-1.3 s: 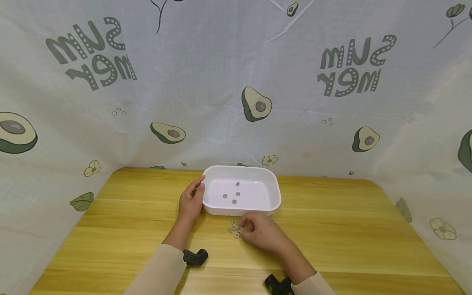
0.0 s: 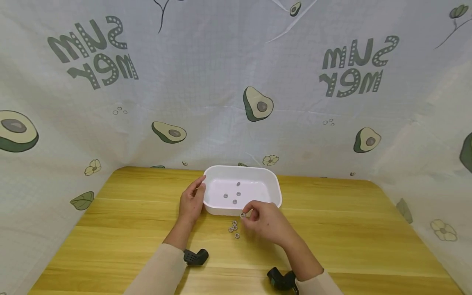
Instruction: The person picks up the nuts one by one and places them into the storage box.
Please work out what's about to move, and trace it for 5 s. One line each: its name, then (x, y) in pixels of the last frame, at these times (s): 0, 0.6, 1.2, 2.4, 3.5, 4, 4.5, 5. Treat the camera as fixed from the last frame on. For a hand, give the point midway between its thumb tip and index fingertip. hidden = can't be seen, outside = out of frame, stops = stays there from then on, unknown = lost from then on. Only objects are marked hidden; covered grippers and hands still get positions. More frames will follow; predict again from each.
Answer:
small silver hex nut: (243, 216) (243, 190) (243, 181) hidden (246, 187) stops
right hand: (251, 220) (252, 194) (252, 184) (253, 182) (254, 182) (252, 196) (246, 217) (245, 233)

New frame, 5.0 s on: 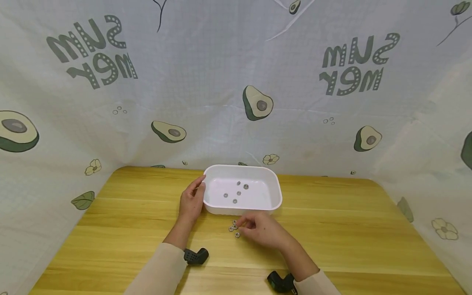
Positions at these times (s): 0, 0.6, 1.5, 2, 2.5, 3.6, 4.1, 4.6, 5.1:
small silver hex nut: (237, 234) (237, 237) (240, 226) (253, 206) (256, 191) (248, 180) (252, 192) stops
right hand: (245, 232) (245, 241) (249, 231) (263, 211) (264, 194) (257, 183) (257, 183) (258, 182) (255, 195)

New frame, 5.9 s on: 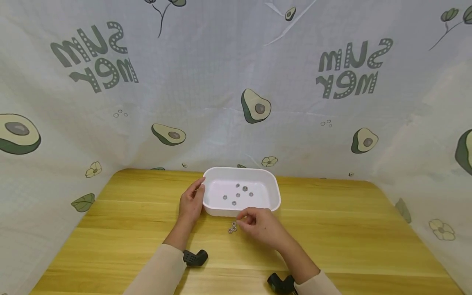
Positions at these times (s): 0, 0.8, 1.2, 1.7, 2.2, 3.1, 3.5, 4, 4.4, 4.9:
small silver hex nut: (234, 229) (234, 229) (234, 229) (235, 231) (236, 221) (245, 196) (245, 192) (244, 188) (245, 201) (245, 201)
right hand: (245, 225) (242, 232) (242, 233) (242, 236) (245, 227) (255, 200) (253, 195) (253, 192) (253, 192) (250, 195)

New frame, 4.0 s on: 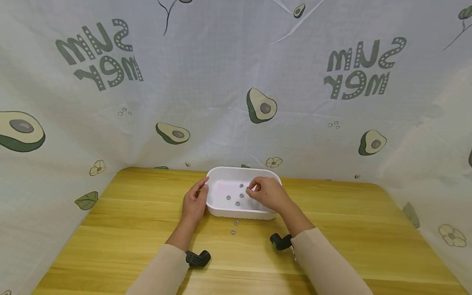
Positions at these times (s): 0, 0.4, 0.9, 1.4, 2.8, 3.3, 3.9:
small silver hex nut: (248, 189) (248, 203) stops
right hand: (257, 194) (257, 193) (253, 197) (250, 208) (242, 235) stops

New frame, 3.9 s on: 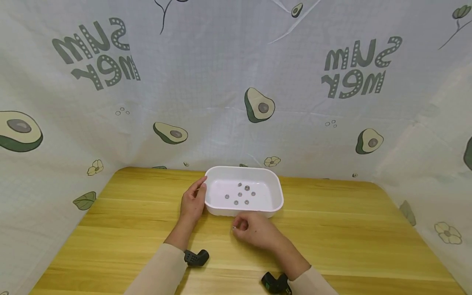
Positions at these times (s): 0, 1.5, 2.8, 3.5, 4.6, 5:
small silver hex nut: (235, 229) (248, 186) (250, 197) stops
right hand: (242, 233) (256, 190) (256, 187) (252, 197) (242, 227) (243, 230)

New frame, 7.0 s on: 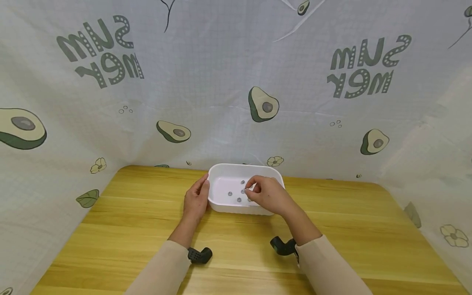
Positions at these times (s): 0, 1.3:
small silver hex nut: (246, 190) (239, 183)
right hand: (254, 194) (246, 185)

